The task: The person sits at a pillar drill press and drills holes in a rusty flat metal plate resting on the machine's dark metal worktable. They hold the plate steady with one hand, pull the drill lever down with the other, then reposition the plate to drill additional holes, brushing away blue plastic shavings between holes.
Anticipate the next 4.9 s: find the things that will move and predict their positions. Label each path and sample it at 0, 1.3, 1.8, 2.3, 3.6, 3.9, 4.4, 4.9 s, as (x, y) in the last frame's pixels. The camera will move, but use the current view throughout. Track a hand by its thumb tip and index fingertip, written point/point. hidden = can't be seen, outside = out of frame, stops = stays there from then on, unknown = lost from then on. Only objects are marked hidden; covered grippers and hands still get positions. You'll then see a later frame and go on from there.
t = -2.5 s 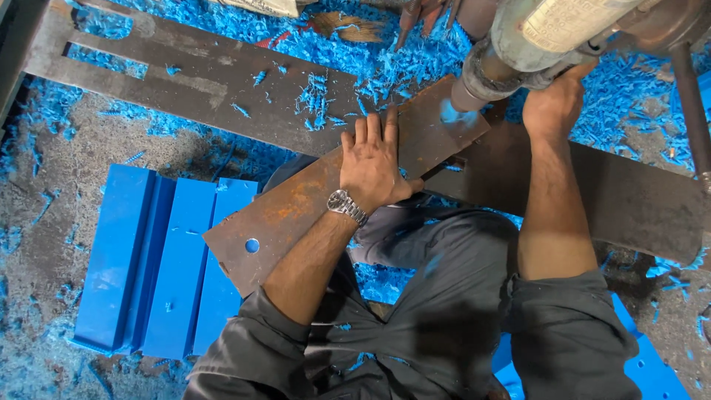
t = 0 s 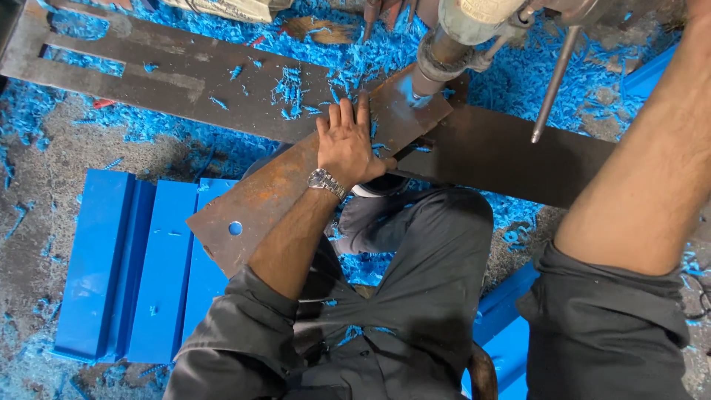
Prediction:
rusty metal plate with two holes: (322, 169) (320, 173) (322, 177) (326, 176) (292, 253) (296, 255) (290, 203) (430, 253)
blue plastic bar: hidden hidden hidden hidden (279, 224) (291, 230) (266, 133) (434, 204)
spoked drill press feed lever: hidden (574, 17) hidden hidden (582, 85) stops
left hand: (393, 169)/(358, 94) (392, 174)/(358, 100) (393, 174)/(361, 98) (395, 176)/(363, 99) (363, 251)/(382, 219) (376, 259)/(388, 236) (364, 288)/(338, 255) (357, 279)/(355, 228)

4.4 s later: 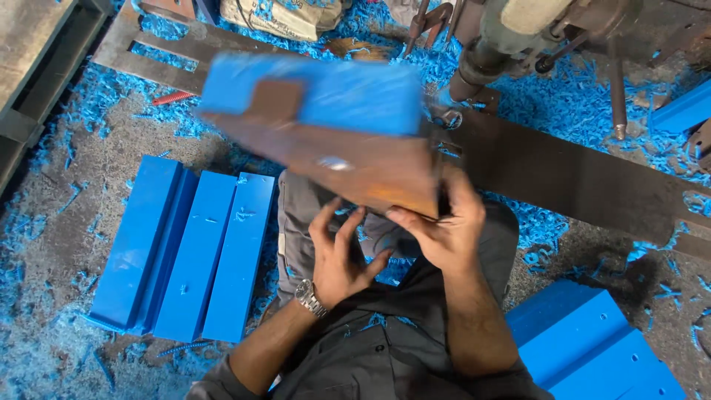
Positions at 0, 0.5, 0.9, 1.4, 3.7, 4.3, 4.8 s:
rusty metal plate with two holes: (339, 161) (459, 225) (363, 214) (333, 201) (362, 162) stops
blue plastic bar: (328, 94) (466, 180) hidden hidden hidden hidden hidden
spoked drill press feed lever: (614, 67) (614, 67) (614, 67) (614, 67) (652, 34) (651, 53) (651, 50)
left hand: (389, 261)/(371, 222) (386, 246)/(395, 188) (343, 252)/(356, 193) (326, 243)/(329, 179) (415, 175)/(414, 109) (414, 168)/(404, 106) (417, 173)/(409, 108)
right hand: (382, 217)/(407, 186) (453, 238)/(464, 214) (397, 216)/(392, 204) (368, 200)/(363, 195) outside/(687, 175) (681, 134)/(676, 127) (674, 140)/(678, 134)

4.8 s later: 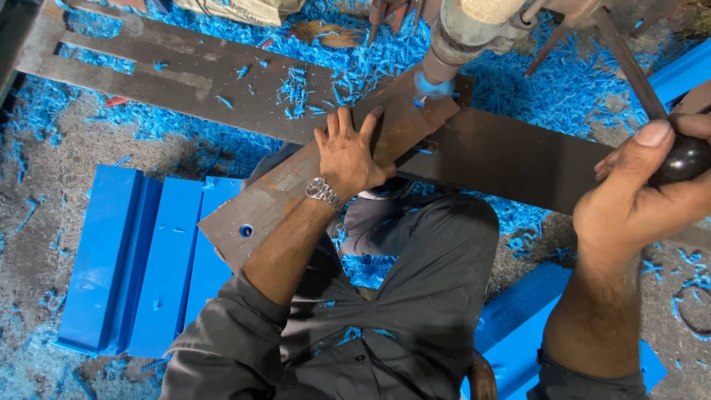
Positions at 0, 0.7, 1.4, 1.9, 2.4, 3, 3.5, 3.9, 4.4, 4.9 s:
spoked drill press feed lever: (622, 50) (585, 79) (572, 80) (561, 80) (561, 77) (563, 76) (560, 75) (559, 72) (563, 60) (572, 44)
left hand: (391, 174)/(378, 106) (403, 169)/(390, 103) stops
right hand: (651, 139)/(655, 131) (550, 173)/(580, 153) (515, 165)/(527, 150) (503, 152)/(510, 148) (504, 141)/(511, 148) (503, 137)/(517, 141) (501, 132)/(519, 130) (502, 119)/(529, 117) (504, 105)/(530, 107) (505, 90)/(544, 87)

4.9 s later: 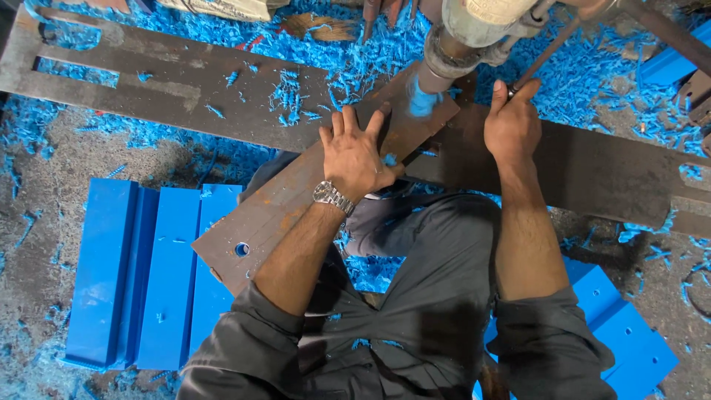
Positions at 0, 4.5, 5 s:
spoked drill press feed lever: (567, 33) hidden (590, 15)

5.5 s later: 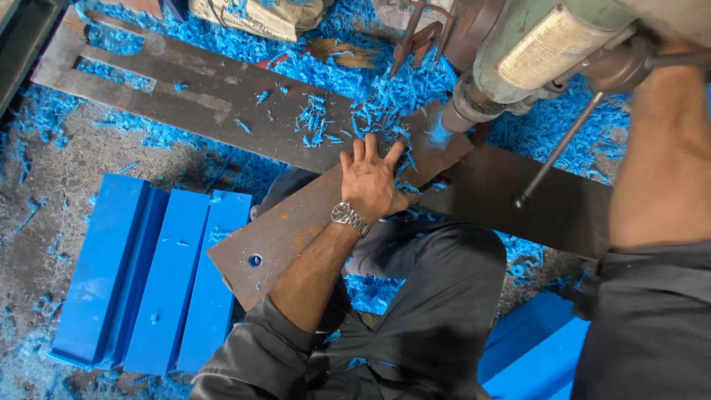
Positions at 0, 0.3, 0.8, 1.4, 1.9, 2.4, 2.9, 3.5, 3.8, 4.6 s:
rusty metal plate with two holes: (340, 201) (343, 200) (325, 259) (366, 339) (370, 342) (360, 345) (371, 334) (376, 268) (385, 283) (382, 287)
spoked drill press feed lever: (611, 78) (595, 81) (602, 128) hidden hidden hidden hidden hidden hidden hidden
left hand: (415, 199)/(404, 135) (413, 198)/(398, 140) (393, 268)/(399, 203) (422, 381)/(454, 336) (415, 398)/(455, 353) (305, 399)/(329, 336) (303, 391)/(338, 335) (339, 314)/(355, 262) (360, 294)/(360, 260) (337, 306)/(337, 280)
right hand: outside (572, 127)/(537, 152) (514, 240)/(502, 248) (503, 340)/(512, 328) (508, 345)/(517, 342) (500, 340)/(502, 352) (532, 326)/(527, 341) (501, 273)/(512, 282) (405, 327)/(400, 290) (383, 397)/(379, 337)

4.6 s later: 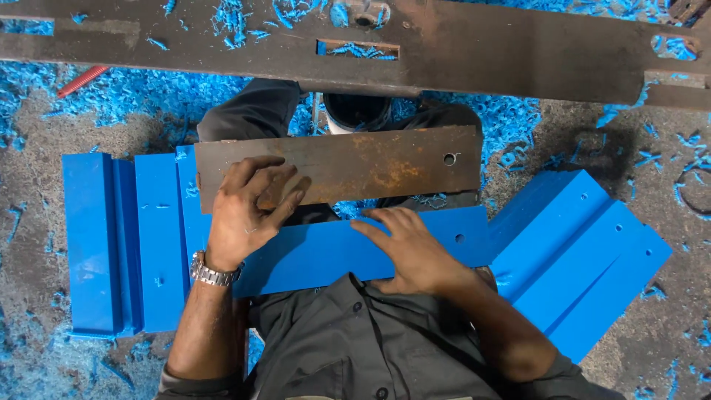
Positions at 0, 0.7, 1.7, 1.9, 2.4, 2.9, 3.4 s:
rusty metal plate with two holes: (339, 168) (358, 172) (372, 174) (367, 171) (361, 172) (366, 166) (363, 166)
blue plastic bar: (358, 249) (571, 304) (565, 247) (584, 228) (594, 212) (594, 217) (577, 235)
left hand: (298, 196)/(290, 169) (301, 196)/(291, 174) (353, 210)/(354, 180) stops
right hand: (372, 282)/(353, 224) (535, 347)/(538, 281) (529, 236)/(575, 241) (547, 216)/(593, 221) (554, 205)/(600, 210) (549, 210)/(596, 220) (529, 229)/(577, 240)

